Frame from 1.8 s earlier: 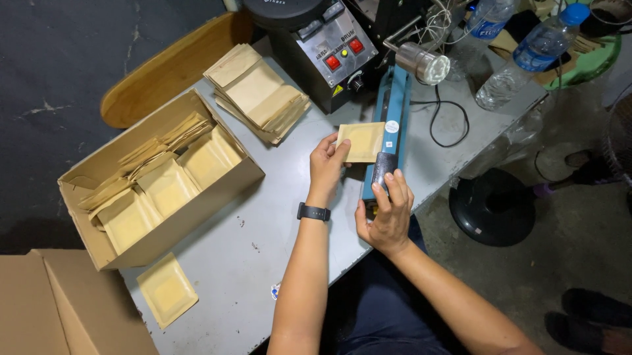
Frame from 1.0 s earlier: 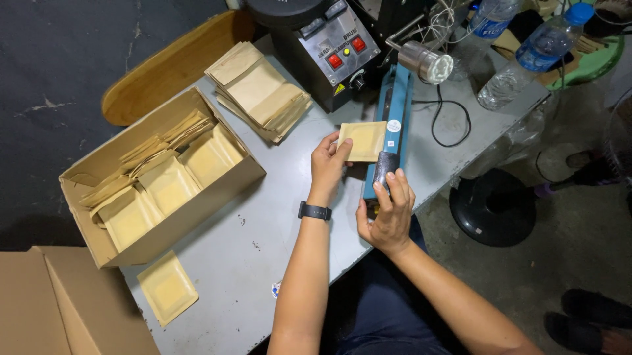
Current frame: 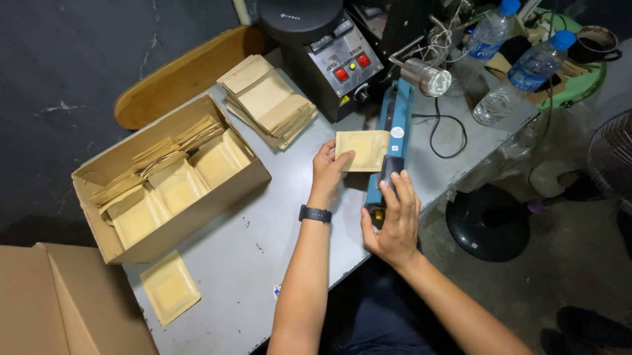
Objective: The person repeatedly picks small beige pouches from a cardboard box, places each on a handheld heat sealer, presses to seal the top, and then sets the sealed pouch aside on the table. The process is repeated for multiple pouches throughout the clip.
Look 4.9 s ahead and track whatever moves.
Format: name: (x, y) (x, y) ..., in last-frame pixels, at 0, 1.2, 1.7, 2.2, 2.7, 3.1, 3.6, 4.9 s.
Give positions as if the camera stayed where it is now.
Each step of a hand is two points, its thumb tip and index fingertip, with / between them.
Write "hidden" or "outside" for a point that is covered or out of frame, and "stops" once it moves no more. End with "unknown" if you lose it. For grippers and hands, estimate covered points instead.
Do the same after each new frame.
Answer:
left hand: (352, 153)/(343, 141) (363, 154)/(356, 140) (361, 156)/(355, 138) (361, 156)/(355, 139) (360, 156)/(355, 138) (361, 157)/(354, 138) (360, 156)/(354, 138) (357, 154)/(349, 136)

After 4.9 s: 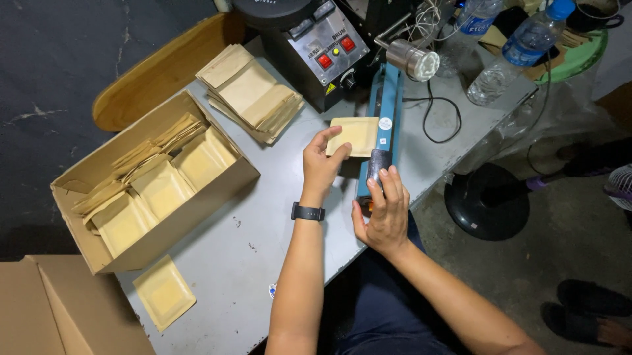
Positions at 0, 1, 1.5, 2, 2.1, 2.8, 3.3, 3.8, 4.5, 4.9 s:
small beige pouch: (353, 137) (353, 136) (354, 137) (353, 137) (354, 137) (354, 138) (352, 139) (289, 193) (262, 321) (251, 305)
left hand: (346, 145)/(337, 127) (342, 144)/(328, 119) (342, 144)/(328, 120) (341, 144)/(327, 121) (341, 144)/(328, 122) (339, 144)/(326, 122) (343, 144)/(324, 122) (295, 212)/(281, 207) (237, 292)/(246, 296) (249, 299)/(218, 294)
right hand: (355, 201)/(369, 179) (357, 199)/(370, 180) (358, 199)/(370, 181) (358, 199)/(370, 181) (359, 200)/(369, 180) (358, 199)/(370, 182) (356, 210)/(371, 183) (340, 240)/(357, 210) (261, 275)/(270, 289) (271, 253)/(271, 268)

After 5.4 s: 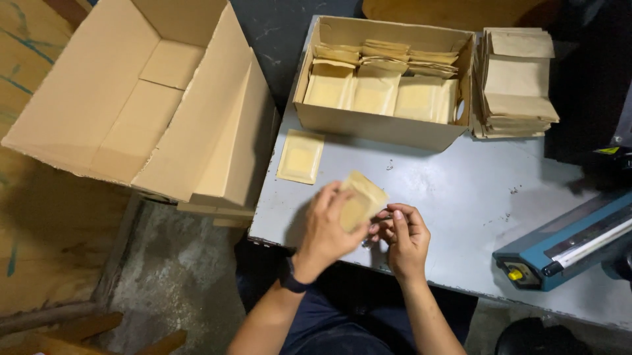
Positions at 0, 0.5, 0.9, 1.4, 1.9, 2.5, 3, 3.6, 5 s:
small beige pouch: (358, 203) (302, 153) (304, 151) (303, 157) stops
small beige pouch: (375, 92) (375, 92) (375, 92) (375, 92) (384, 87) (399, 70) (446, 209) (530, 201) (580, 201)
left hand: (366, 225)/(353, 195) (319, 166)/(296, 147) (322, 146)/(291, 123) (369, 79)/(368, 81) (392, 106)/(374, 95) (384, 71)/(397, 55) (455, 204)/(463, 183) (534, 186)/(521, 166) (585, 195)/(571, 168)
right hand: (398, 212)/(389, 207) (390, 214)/(384, 208) (387, 213)/(382, 210) (386, 213)/(380, 211) (387, 213)/(381, 212) (387, 214)/(382, 212) (465, 225)/(452, 238) (514, 266)/(528, 250) (549, 258)/(612, 259)

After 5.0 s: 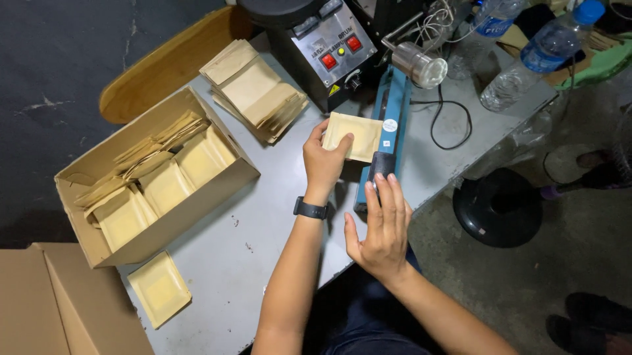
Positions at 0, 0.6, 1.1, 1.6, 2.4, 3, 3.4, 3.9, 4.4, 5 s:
left hand: (347, 134)/(329, 120) (352, 136)/(331, 120) (353, 137)/(333, 122) (353, 138)/(333, 122) (347, 140)/(338, 134) stops

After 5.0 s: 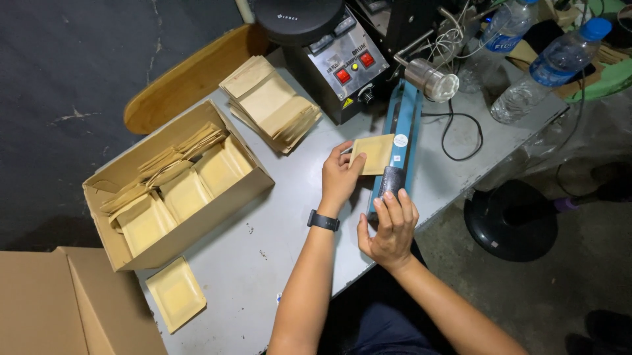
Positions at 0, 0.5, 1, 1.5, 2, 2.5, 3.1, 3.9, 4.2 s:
small beige pouch: (371, 155) (371, 154) (357, 153) (360, 151) (367, 152) (365, 153) stops
left hand: (362, 156)/(350, 145) (363, 156)/(348, 143) (344, 155)/(341, 140) (351, 163)/(347, 146) (363, 162)/(360, 140) (358, 164)/(346, 131) (355, 163)/(344, 131) stops
right hand: (364, 216)/(375, 200) (362, 219)/(375, 198) (355, 203)/(380, 176) (352, 202)/(375, 176) (354, 208)/(373, 183) (357, 216)/(378, 191) (353, 218)/(370, 193) (364, 210)/(370, 193) (363, 211)/(370, 194)

